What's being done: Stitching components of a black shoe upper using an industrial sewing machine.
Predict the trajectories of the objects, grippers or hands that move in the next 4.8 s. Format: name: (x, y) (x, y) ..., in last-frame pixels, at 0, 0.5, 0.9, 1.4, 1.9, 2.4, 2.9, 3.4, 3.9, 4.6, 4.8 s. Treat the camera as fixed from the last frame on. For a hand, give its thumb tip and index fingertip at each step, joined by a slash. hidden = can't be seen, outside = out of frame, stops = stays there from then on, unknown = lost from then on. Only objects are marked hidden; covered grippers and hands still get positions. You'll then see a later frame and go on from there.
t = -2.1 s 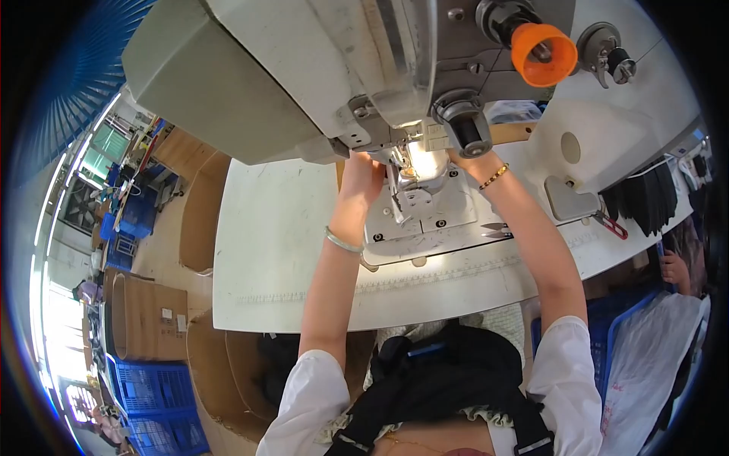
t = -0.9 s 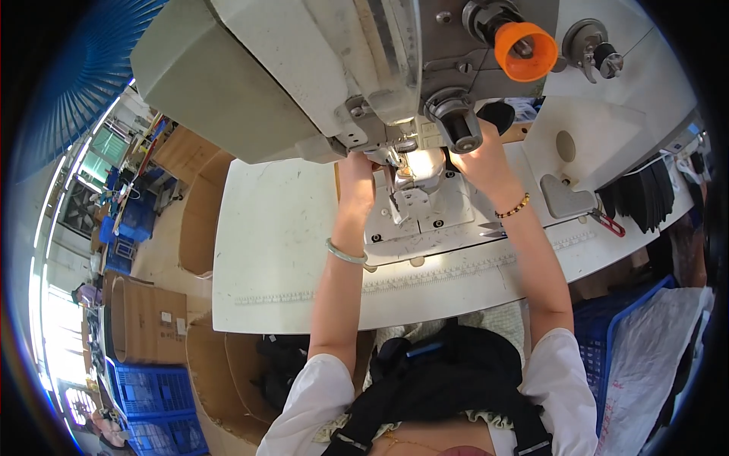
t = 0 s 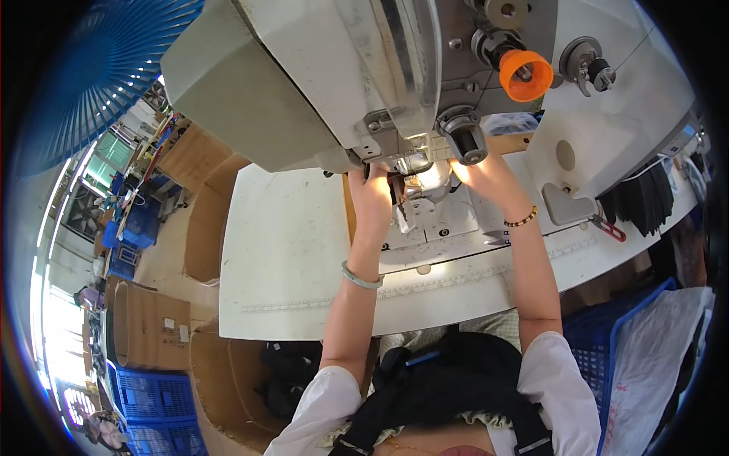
black shoe upper: (399, 176) (378, 184) (387, 193) (388, 197) (388, 203) (389, 199) (389, 199) (387, 196) (385, 196) (393, 193) (393, 194)
left hand: (380, 155)/(383, 150) (386, 181)/(390, 204) (389, 189)/(397, 196) (395, 199)/(398, 201) (400, 205)/(400, 203) (399, 201)/(403, 205) (401, 196)/(403, 209) (395, 194)/(401, 208) (391, 194)/(399, 217) (388, 189)/(392, 225) (387, 191)/(395, 215)
right hand: (447, 162)/(439, 151) (454, 174)/(438, 166) (455, 177)/(443, 160) (460, 178)/(451, 166) (461, 178)/(452, 167) (462, 177)/(445, 163) (463, 179)/(451, 162) (464, 180)/(448, 164) (453, 192)/(446, 183) (456, 189)/(448, 178) (437, 203)/(441, 189)

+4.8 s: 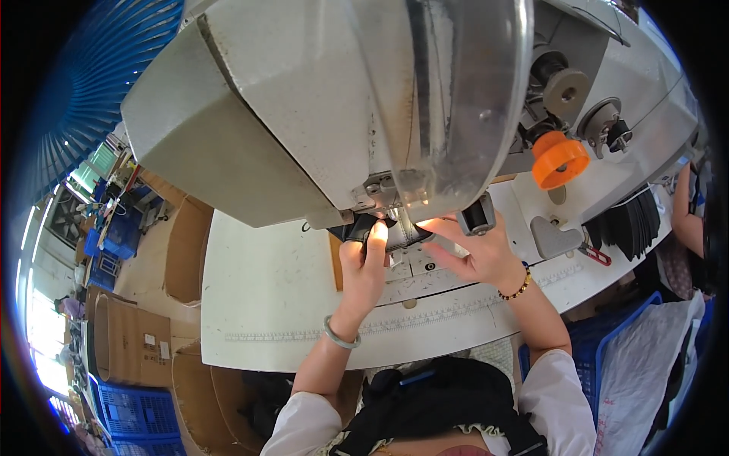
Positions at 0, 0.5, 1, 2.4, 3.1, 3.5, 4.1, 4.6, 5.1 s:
black shoe upper: (385, 231) (387, 227) (383, 226) (385, 225) (369, 223) (348, 218) (355, 364) (406, 366) (402, 353)
blue-handled thread snips: (524, 266) (524, 266) (524, 266) (524, 266) (524, 266) (524, 266) (488, 267) (468, 323) (426, 296)
left hand: (378, 227)/(385, 252) (378, 221)/(392, 228) (378, 222)/(386, 232) (377, 196)/(386, 205) (347, 226)/(333, 217) (309, 193)/(305, 181) (307, 304)/(313, 291) (388, 303)/(391, 293) (390, 282)/(392, 283)
right hand: (430, 242)/(435, 230) (427, 242)/(435, 224) (431, 240)/(442, 229) (431, 219)/(428, 203) (429, 221)/(437, 213) (424, 210)/(422, 193) (498, 272)/(495, 261) (463, 325)/(457, 286) (446, 301)/(432, 271)

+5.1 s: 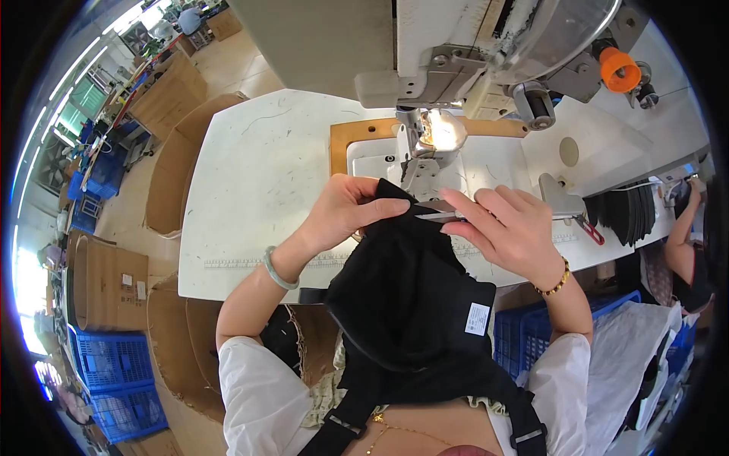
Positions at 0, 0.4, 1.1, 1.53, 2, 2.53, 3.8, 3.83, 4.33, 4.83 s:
black shoe upper: (404, 285) (404, 284) (406, 275) (400, 275) (394, 278) (391, 280) hidden hidden hidden hidden
blue-handled thread snips: (449, 213) (438, 209) (460, 218) (389, 225) (365, 225) (365, 226) hidden hidden hidden hidden
left hand: (400, 203)/(400, 207) (397, 202)/(400, 210) (352, 256)/(337, 237) (357, 245)/(350, 239) (353, 242)/(362, 226) (350, 249)/(355, 235) (211, 359)/(216, 356) (220, 366)/(224, 364) (297, 370)/(292, 381) (278, 368)/(279, 371)
right hand: (457, 231)/(451, 193) (451, 226)/(444, 195) (435, 233)/(451, 210) (389, 249)/(398, 219) (378, 241)/(381, 210) (379, 241)/(383, 217) (487, 193)/(493, 169) (481, 186)/(487, 161) (499, 141)/(498, 132) (503, 134)/(494, 130)

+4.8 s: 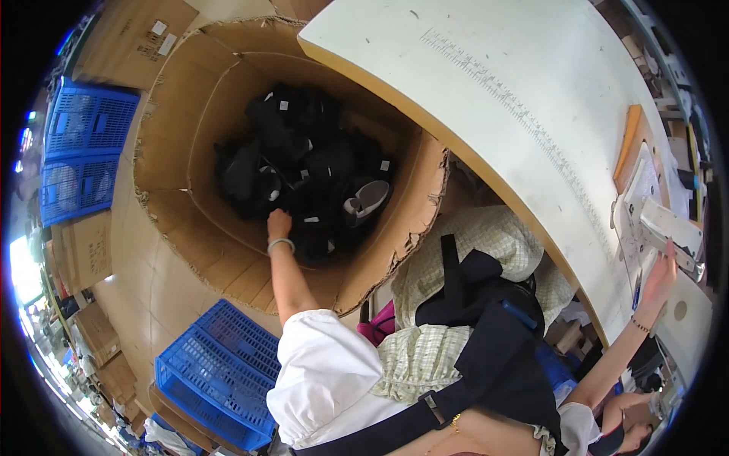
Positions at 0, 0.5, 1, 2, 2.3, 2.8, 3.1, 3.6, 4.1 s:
black shoe upper: hidden (213, 88) (655, 215) (627, 297) (626, 297) (626, 297) (660, 281) (679, 138) (674, 167)
left hand: (282, 213)/(280, 216) (130, 116)/(145, 139) (652, 176)/(633, 176) (655, 247)/(645, 225) (657, 251)/(645, 228) (654, 242)/(655, 224) (688, 200)/(689, 193) unknown
right hand: (671, 248)/(666, 234) (648, 247)/(655, 234) (669, 232)/(667, 209) (657, 274)/(652, 250) (655, 272)/(649, 248) (651, 274)/(656, 250) (680, 268)/(697, 246) (676, 303)/(680, 288) (687, 232)/(698, 230)

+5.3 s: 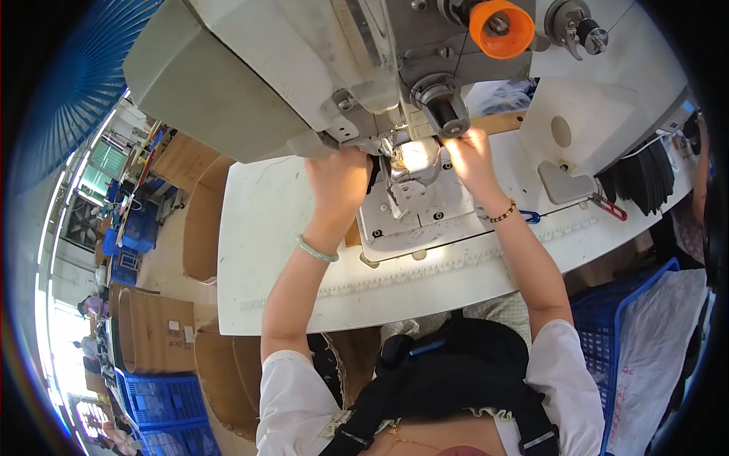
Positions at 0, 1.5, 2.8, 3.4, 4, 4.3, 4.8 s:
black shoe upper: (372, 169) (380, 177) (391, 186) (396, 190) (400, 182) (392, 180) (400, 185)
left hand: (355, 161)/(352, 165) (360, 170)/(363, 152) (359, 206)/(371, 176) (361, 210)/(373, 181) (360, 204)/(374, 174) (360, 200)/(376, 169) (365, 193)/(378, 185)
right hand: (439, 136)/(430, 124) (455, 147)/(436, 126) (456, 162)/(447, 156) (461, 169)/(450, 163) (459, 166)/(448, 158) stops

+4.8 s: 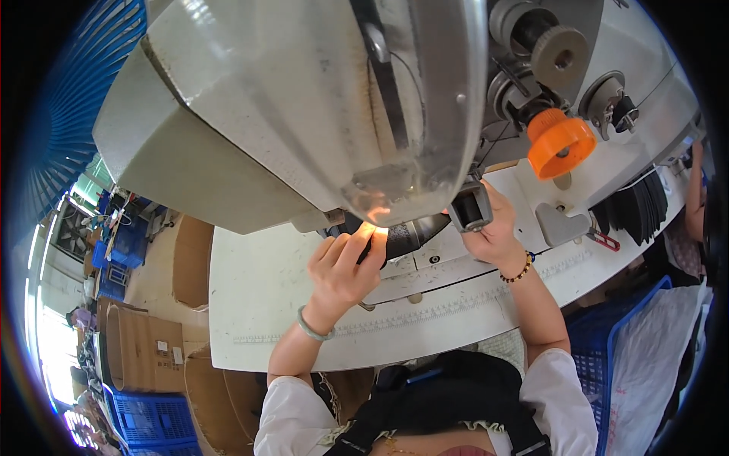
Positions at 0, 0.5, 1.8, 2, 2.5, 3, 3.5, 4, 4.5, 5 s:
black shoe upper: (399, 236) (396, 235) (391, 231) (385, 228) (376, 231) (376, 239) (369, 216) (359, 211) (374, 207) (369, 210)
left hand: (362, 243)/(376, 236) (361, 245)/(376, 235) (359, 244)/(372, 220) (358, 236)/(368, 217) (353, 221)/(360, 211) (353, 221)/(360, 211) (352, 196)/(350, 180) (342, 190)/(339, 178) (358, 198)/(358, 190) (357, 210)/(360, 197)
right hand: (459, 214)/(451, 208) (458, 213)/(450, 209) (456, 204)/(442, 194) (456, 202)/(445, 193) (453, 193)/(445, 186) (452, 195)/(442, 186) (428, 177)/(427, 151) (402, 159)/(395, 143) (440, 177)/(434, 172) (443, 194)/(429, 181)

